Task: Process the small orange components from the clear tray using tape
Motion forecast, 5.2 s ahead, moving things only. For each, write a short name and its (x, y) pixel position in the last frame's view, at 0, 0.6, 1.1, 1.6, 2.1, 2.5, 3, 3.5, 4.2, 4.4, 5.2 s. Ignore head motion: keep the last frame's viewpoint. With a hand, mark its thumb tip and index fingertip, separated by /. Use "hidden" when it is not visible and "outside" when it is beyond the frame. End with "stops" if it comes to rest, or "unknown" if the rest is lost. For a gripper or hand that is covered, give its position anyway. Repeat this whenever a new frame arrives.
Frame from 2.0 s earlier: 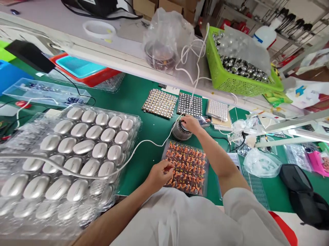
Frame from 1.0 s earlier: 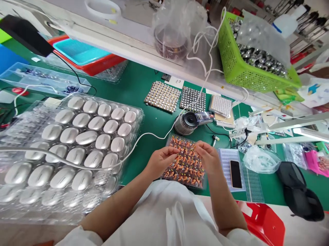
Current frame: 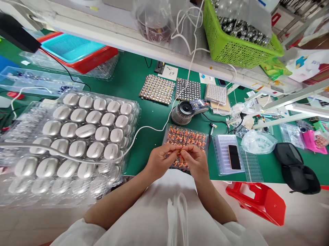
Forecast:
small orange flex component: (180, 150) (182, 150) (182, 149) (181, 149) (181, 150) (180, 151) (181, 151) (181, 151) (179, 160) (180, 165) (185, 132)
left hand: (177, 152)/(182, 149) (178, 152)/(182, 149) (178, 152)/(182, 148) (177, 152)/(181, 148) (180, 154)/(181, 150) (178, 155)/(177, 148) (178, 155)/(176, 151) (180, 153)/(181, 152) (181, 157)/(179, 161) (183, 162)/(181, 164) (183, 130)/(183, 132)
right hand: (183, 151)/(183, 152) (184, 150)/(184, 152) (184, 149)/(184, 151) (183, 148)/(183, 150) (182, 148)/(182, 144) (184, 153)/(182, 149) (185, 150)/(185, 152) (184, 150)/(183, 151) (182, 160)/(182, 159) (182, 164)/(183, 159) (188, 131)/(187, 132)

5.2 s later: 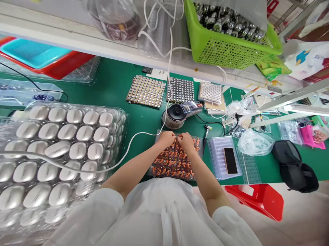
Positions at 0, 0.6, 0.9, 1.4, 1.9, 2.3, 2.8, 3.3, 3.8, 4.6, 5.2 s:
small orange flex component: hidden hidden (182, 146) (171, 163) (158, 159) (157, 156) (154, 153) (162, 164) (169, 175) (167, 177) (169, 172)
left hand: (175, 136)/(175, 138) (175, 134)/(176, 134) (179, 146)/(181, 142) (170, 162)/(170, 159) (159, 159)/(159, 158) (158, 155)/(160, 155) (154, 152)/(157, 151) (162, 161)/(165, 158) (166, 177)/(169, 171) (164, 177)/(167, 173) (165, 177)/(171, 169)
right hand: (180, 137)/(180, 138) (182, 137)/(181, 137) (186, 146)/(183, 148) (174, 163)/(172, 163) (176, 125)/(176, 125) (167, 105)/(165, 105) (164, 107)/(166, 110) (174, 166)/(174, 158) (174, 178)/(176, 170) (169, 182)/(169, 183) (171, 175)/(171, 177)

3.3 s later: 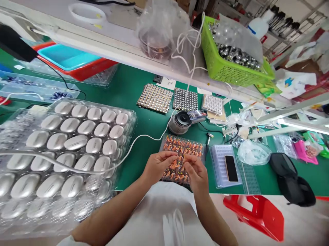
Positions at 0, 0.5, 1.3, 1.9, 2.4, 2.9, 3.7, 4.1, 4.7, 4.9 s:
small orange flex component: (176, 160) (183, 170) (181, 172) (182, 167) (180, 165) (180, 165) (178, 166) (178, 165) (179, 171) (179, 171)
left hand: (177, 157)/(178, 156) (180, 172)/(182, 167) (178, 171)/(179, 168) (178, 172)/(183, 166) (177, 169)/(183, 163) (177, 167)/(182, 163) (176, 166)/(177, 163) (175, 167)/(178, 165) (177, 171)/(178, 169) (177, 170)/(177, 168)
right hand: (187, 163)/(186, 156) (187, 173)/(189, 166) (183, 176)/(183, 176) (184, 170)/(184, 172) (182, 167)/(182, 168) (182, 167)/(181, 167) (181, 167)/(180, 167) (181, 168)/(179, 166) (181, 171)/(179, 161) (182, 171)/(180, 165)

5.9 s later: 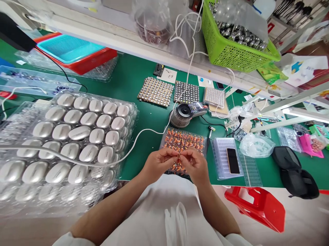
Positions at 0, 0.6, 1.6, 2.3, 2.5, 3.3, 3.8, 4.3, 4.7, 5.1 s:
small orange flex component: (179, 157) (177, 156) (178, 158) (180, 162) (179, 163) (182, 159) (181, 159) (177, 170) (178, 150) (187, 133)
left hand: (178, 159)/(179, 156) (174, 157)/(175, 155) (177, 158)/(176, 155) (177, 163)/(180, 161) (177, 163)/(180, 161) (178, 162)/(180, 160) (180, 159)/(179, 161) (180, 171)/(178, 170) (178, 148)/(179, 151) (185, 133)/(186, 134)
right hand: (182, 157)/(181, 158) (181, 159)/(180, 159) (181, 163)/(179, 161) (183, 160)/(182, 162) (182, 160)/(182, 161) (186, 157)/(185, 158) (183, 161)/(183, 160) (179, 173)/(179, 164) (181, 150)/(181, 149) (190, 135)/(191, 137)

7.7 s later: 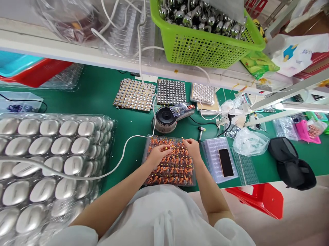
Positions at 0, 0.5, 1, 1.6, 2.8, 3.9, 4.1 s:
small orange flex component: (168, 148) (160, 157) (156, 164) (154, 174) (150, 171) (156, 176) (154, 179)
left hand: (173, 150)/(171, 147) (165, 160)/(164, 156) (161, 166)/(158, 163) (159, 179)/(157, 174) (153, 173)/(153, 170) (155, 194)/(158, 182) (148, 187)/(154, 179)
right hand: (184, 140)/(185, 143) (188, 144)/(187, 146) (179, 149)/(180, 147) (167, 173)/(166, 170) (179, 148)/(181, 146) (161, 177)/(160, 176) (162, 181)/(160, 180)

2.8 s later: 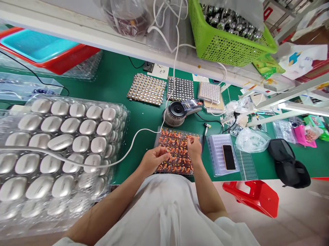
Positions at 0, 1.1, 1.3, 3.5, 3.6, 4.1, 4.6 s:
small orange flex component: (168, 154) (175, 155) (175, 157) (158, 141) (158, 140) (177, 156) (179, 161)
left hand: (171, 155)/(169, 154) (176, 168)/(176, 161) (172, 161)/(175, 157) (160, 141)/(161, 141) (160, 141)/(161, 141) (175, 157)/(176, 154) (177, 163)/(178, 160)
right hand: (189, 139)/(190, 138) (179, 157)/(178, 156) (182, 158)/(180, 158) (171, 100)/(172, 103) (174, 109)/(175, 112) (185, 160)/(183, 158) (180, 164)/(182, 165)

